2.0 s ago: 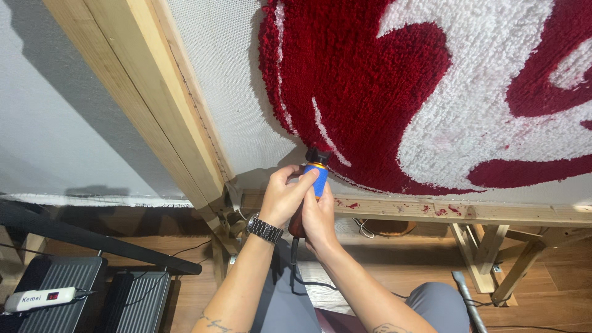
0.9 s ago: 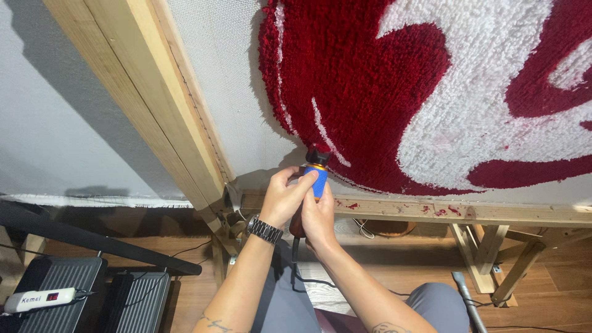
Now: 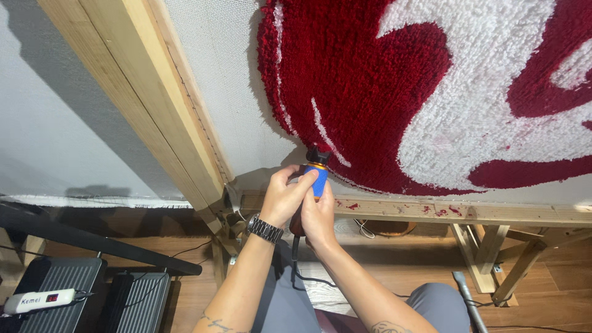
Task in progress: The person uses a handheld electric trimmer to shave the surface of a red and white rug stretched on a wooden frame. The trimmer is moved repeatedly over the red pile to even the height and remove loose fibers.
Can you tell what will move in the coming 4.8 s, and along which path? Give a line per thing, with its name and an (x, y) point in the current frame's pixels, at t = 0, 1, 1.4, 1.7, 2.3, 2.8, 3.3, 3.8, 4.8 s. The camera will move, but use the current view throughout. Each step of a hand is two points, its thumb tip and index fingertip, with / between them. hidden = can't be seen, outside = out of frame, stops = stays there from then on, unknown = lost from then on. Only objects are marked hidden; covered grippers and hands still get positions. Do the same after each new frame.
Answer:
blue-grip corded electric trimmer: (315, 180) (315, 179) (316, 178) (317, 178) (328, 194) (347, 183) (351, 180) (349, 177) (343, 173)
right hand: (305, 175)/(305, 181) (307, 177)/(304, 180) (307, 176)/(305, 178) (307, 175)/(306, 178) (323, 197)/(325, 193) (341, 191)/(345, 183) (339, 187)/(348, 181) (338, 186)/(349, 180) (333, 184)/(344, 180)

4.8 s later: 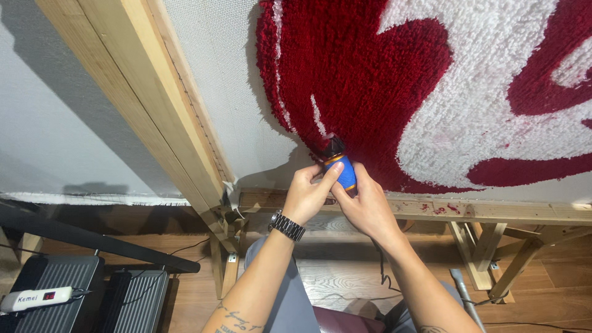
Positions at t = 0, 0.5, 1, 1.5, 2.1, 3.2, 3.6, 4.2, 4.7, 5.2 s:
blue-grip corded electric trimmer: (341, 173) (337, 171) (338, 170) (348, 185) (350, 178) (347, 175) (346, 178) (342, 176) (341, 174) (339, 171)
left hand: (343, 162)/(337, 168) (338, 161)/(334, 166) (334, 167)/(330, 172) (352, 181)/(349, 178) (355, 173)/(353, 177) (349, 169)/(347, 173) (347, 173)/(347, 176) (346, 171)/(344, 174) (343, 168)/(341, 171) (340, 167)/(339, 169)
right hand: (331, 184)/(342, 180) (326, 179)/(336, 174) (326, 182)/(341, 166) (339, 197)/(345, 179) (343, 188)/(350, 175) (341, 184)/(347, 174) (339, 188)/(344, 178) (336, 186)/(340, 177) (335, 184)/(339, 176) (334, 182)/(337, 175)

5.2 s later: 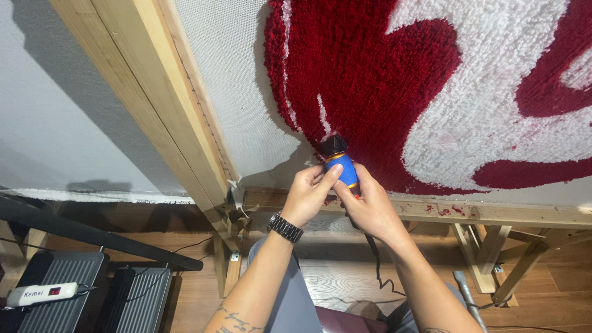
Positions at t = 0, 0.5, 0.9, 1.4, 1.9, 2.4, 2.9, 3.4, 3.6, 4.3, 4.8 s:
blue-grip corded electric trimmer: (342, 171) (340, 170) (339, 169) (340, 178) (336, 171) (334, 168) (331, 167) (330, 175) (331, 172) (330, 168) (329, 163)
left hand: (344, 168)/(343, 170) (341, 164)/(340, 166) (342, 164)/(341, 166) (342, 172)/(340, 172) (338, 167)/(338, 166) (335, 166)/(335, 165) (333, 163)/(331, 162) (332, 172)/(328, 171) (333, 168)/(329, 167) (332, 165)/(329, 163) (332, 159)/(329, 158)
right hand: (337, 182)/(340, 175) (333, 180)/(338, 173) (333, 179)/(338, 173) (334, 185)/(338, 178) (329, 179)/(334, 174) (327, 176)/(333, 172) (323, 172)/(329, 170) (323, 183)/(321, 178) (324, 180)/(323, 177) (326, 173)/(325, 174) (327, 169)/(327, 169)

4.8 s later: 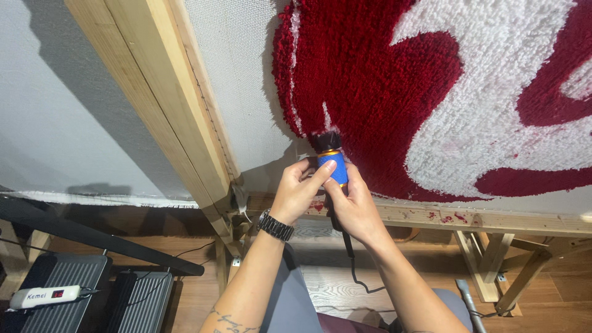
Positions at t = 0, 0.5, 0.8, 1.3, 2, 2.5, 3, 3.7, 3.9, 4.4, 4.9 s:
blue-grip corded electric trimmer: (333, 169) (334, 171) (337, 172) (336, 168) (336, 165) (336, 162) (335, 159) (334, 156) (334, 155) (332, 151) (328, 147)
left hand: (336, 165)/(332, 164) (338, 167)/(334, 166) (342, 167)/(337, 167) (339, 164)/(333, 165) (338, 160)/(333, 160) (338, 156)/(333, 159) (338, 152)/(333, 155) (339, 150)/(333, 152) (338, 149)/(332, 150) (338, 143)/(332, 146) (333, 139)/(328, 142)
right hand: (330, 175)/(331, 175) (330, 177)/(330, 176) (333, 179)/(332, 179) (334, 176)/(333, 174) (333, 172)/(332, 169) (330, 170)/(329, 167) (332, 166)/(330, 164) (332, 162)/(329, 162) (332, 162)/(329, 162) (328, 158)/(325, 159) (321, 154)/(320, 155)

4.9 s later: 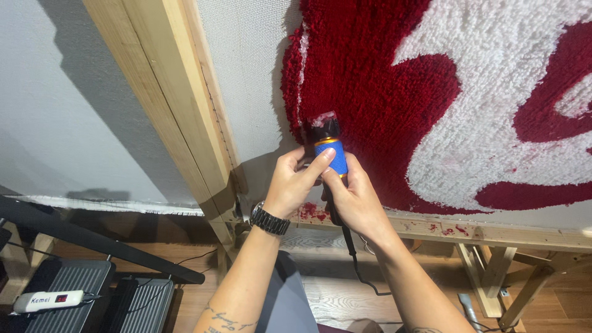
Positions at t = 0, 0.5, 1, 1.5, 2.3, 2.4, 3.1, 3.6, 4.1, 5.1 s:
blue-grip corded electric trimmer: (331, 159) (327, 152) (325, 145) (349, 176) (374, 205) (370, 205) (348, 195) (347, 191) (347, 190) (350, 182)
left hand: (336, 152)/(331, 155) (333, 141)/(328, 144) (327, 135)/(324, 139) (320, 169)/(311, 172) (337, 188)/(338, 189) (344, 194)/(344, 193) (346, 192)/(348, 196) (350, 187)/(348, 185) (352, 186)/(347, 183) (355, 179)/(348, 173)
right hand: (325, 166)/(323, 166) (322, 161)/(320, 160) (318, 155)/(315, 154) (343, 188)/(342, 176) (368, 214)/(368, 204) (366, 212)/(363, 204) (344, 201)/(341, 197) (342, 196)/(337, 195) (343, 194)/(337, 195) (346, 188)/(340, 189)

